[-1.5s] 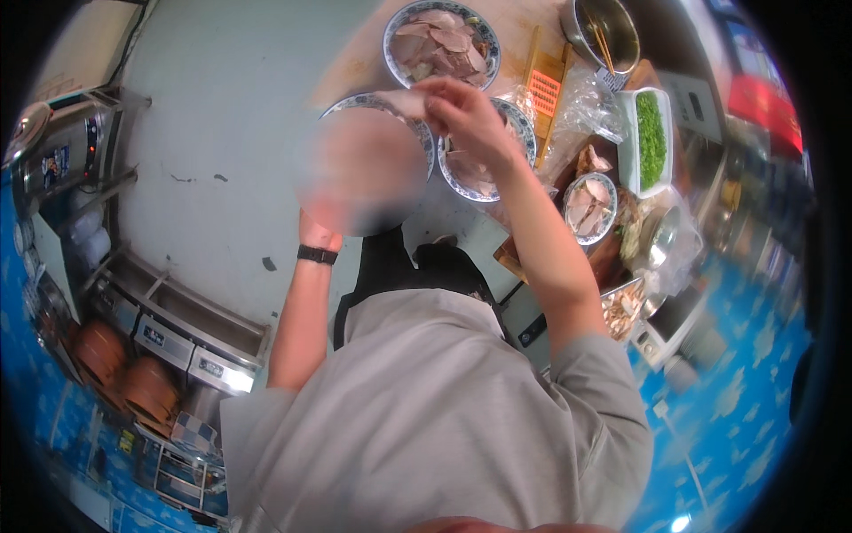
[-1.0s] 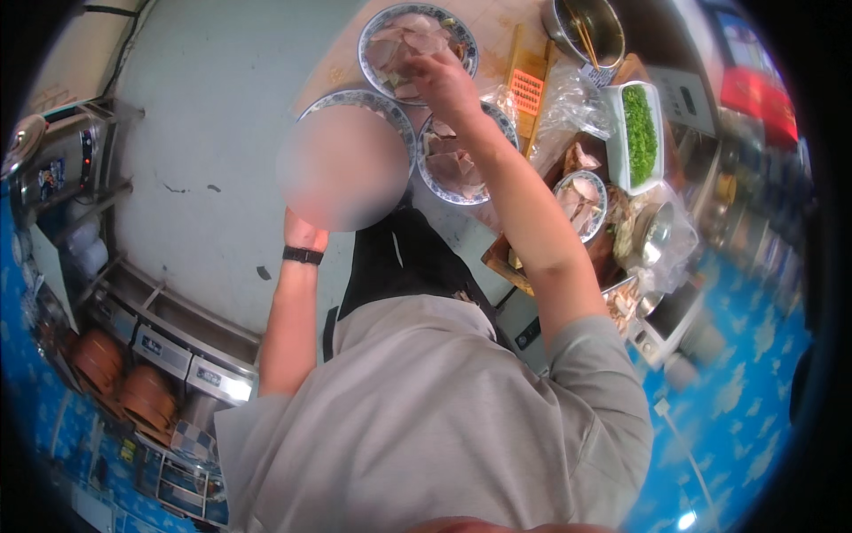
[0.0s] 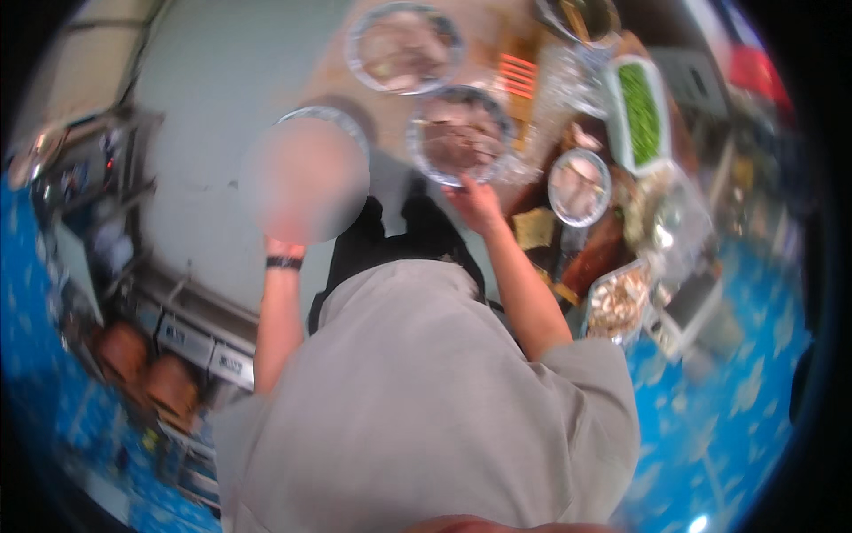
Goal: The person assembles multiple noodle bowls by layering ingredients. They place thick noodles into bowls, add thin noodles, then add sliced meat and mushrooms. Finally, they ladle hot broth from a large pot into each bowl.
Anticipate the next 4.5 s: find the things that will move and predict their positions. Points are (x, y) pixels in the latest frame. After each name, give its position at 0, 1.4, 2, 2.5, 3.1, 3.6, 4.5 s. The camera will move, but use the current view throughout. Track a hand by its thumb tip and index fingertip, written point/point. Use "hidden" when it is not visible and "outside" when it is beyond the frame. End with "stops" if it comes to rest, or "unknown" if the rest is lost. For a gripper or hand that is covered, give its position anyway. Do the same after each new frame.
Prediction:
blue-patterned bowl of noodles and sliced meat: (311, 168) (98, 280) (79, 282) stops
blue-patterned bowl of noodles and sliced meat: (461, 136) (72, 237) (59, 244) stops
long-handled steel ladle: hidden hidden hidden hidden (77, 155) (79, 155) (48, 175)
left hand: (288, 201)/(292, 189) (122, 283)/(120, 281) (104, 319)/(106, 307) (96, 327)/(97, 320) (31, 337)/(30, 332) unknown
right hand: (462, 177)/(455, 175) (80, 227)/(83, 225) (83, 319)/(91, 319) (76, 324)/(83, 319) (89, 147)/(92, 144) (86, 136)/(89, 132) (43, 171)/(49, 167)

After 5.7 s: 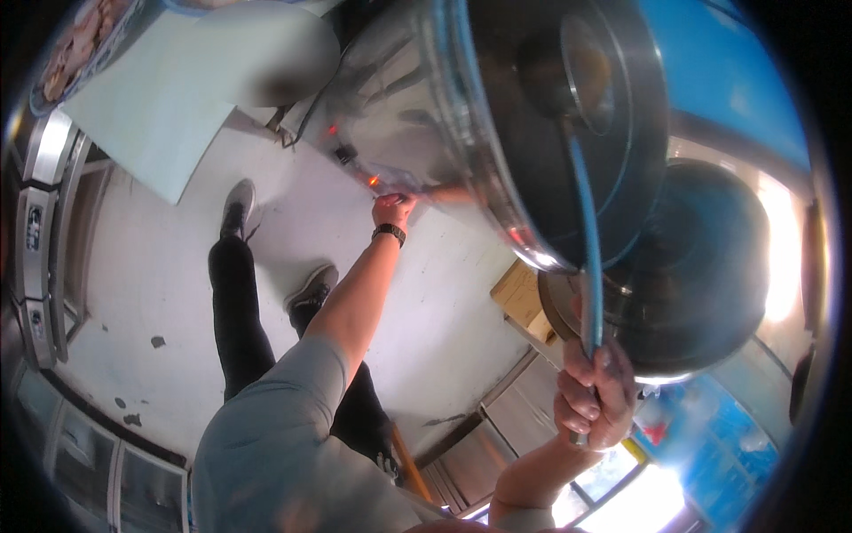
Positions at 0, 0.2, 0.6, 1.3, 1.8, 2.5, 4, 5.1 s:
blue-patterned bowl of noodles and sliced meat: (83, 43) (83, 43) (83, 43) hidden outside hidden hidden hidden
long-handled steel ladle: (575, 120) (589, 111) (613, 110) (687, 126) hidden hidden hidden (684, 57)
left hand: (408, 195)/(405, 192) (416, 205)/(404, 194) (374, 295)/(370, 285) (114, 79)/(130, 51) (125, 51)/(133, 33) (52, 158)/(66, 132) (23, 237)/(32, 215) (242, 88)/(260, 62)
right hand: (612, 350)/(586, 304) (599, 348)/(577, 313) (568, 327)/(559, 327) (500, 519)/(504, 474) outside/(269, 501) (165, 530)/(150, 415) (171, 420)/(195, 251) (577, 408)/(621, 353)

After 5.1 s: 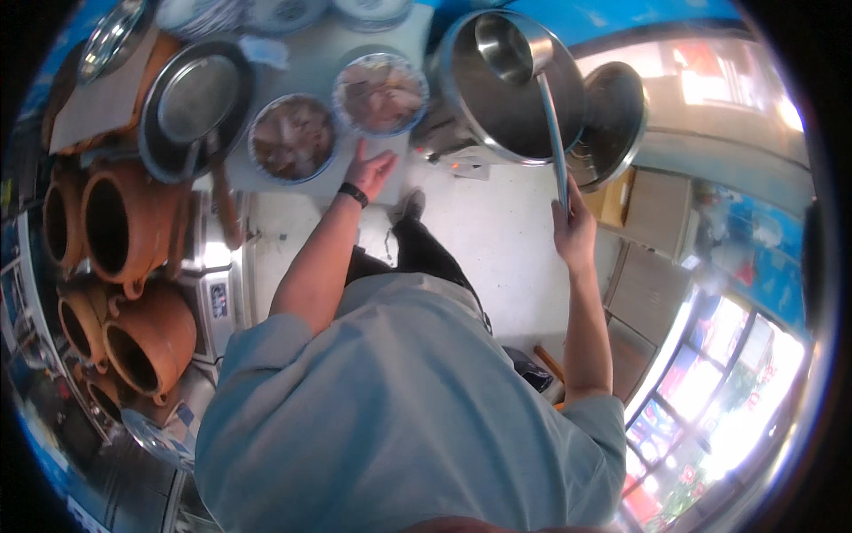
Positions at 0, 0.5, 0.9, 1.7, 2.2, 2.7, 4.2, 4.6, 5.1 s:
blue-patterned bowl of noodles and sliced meat: (381, 93) (384, 91) (405, 81) (498, 79) (507, 90) (505, 90) (431, 84) (383, 85) (380, 66)
long-handled steel ladle: (526, 64) (507, 81) (496, 91) (567, 117) (568, 121) (567, 106) (513, 90) (490, 116) (478, 77)
left hand: (387, 155)/(376, 140) (370, 141)/(364, 127) (368, 136)/(368, 122) (455, 106)/(459, 95) (462, 115)/(467, 103) (460, 116)/(466, 105) (389, 128)/(395, 113) (360, 128)/(362, 117) (352, 94)/(360, 83)
right hand: (555, 203)/(562, 179) (506, 132)/(508, 136) (537, 148)/(536, 150) (603, 260)/(597, 234) (600, 269)/(600, 240) (600, 267)/(606, 235) (545, 158)/(541, 152) (538, 147)/(532, 143) (468, 363)/(467, 358)

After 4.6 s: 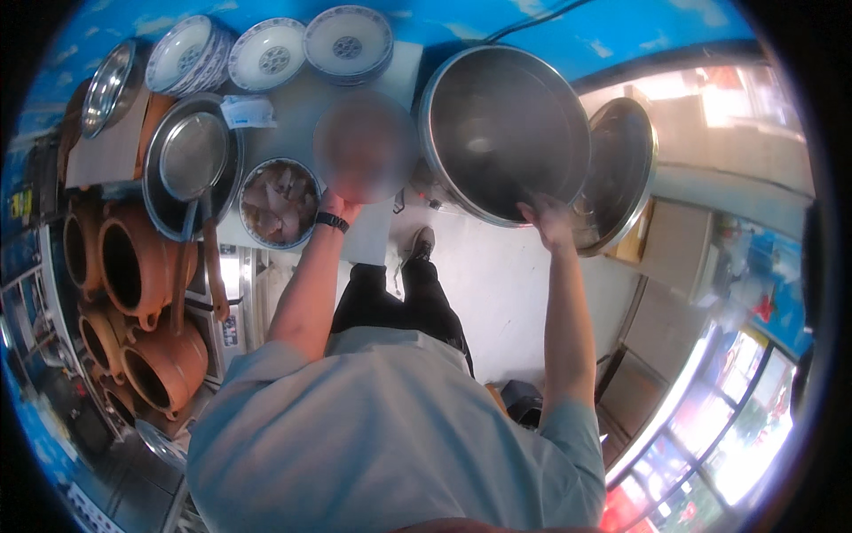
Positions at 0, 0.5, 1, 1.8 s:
blue-patterned bowl of noodles and sliced meat: (365, 144) (350, 109) hidden hidden
long-handled steel ladle: (490, 160) (477, 117) hidden hidden
left hand: (352, 181)/(356, 166) (340, 147)/(353, 131) (489, 312)/(488, 305) (534, 457)/(534, 459)
right hand: (535, 200)/(530, 194) (462, 406)/(463, 400) (495, 476)/(494, 470) (497, 513)/(500, 511)

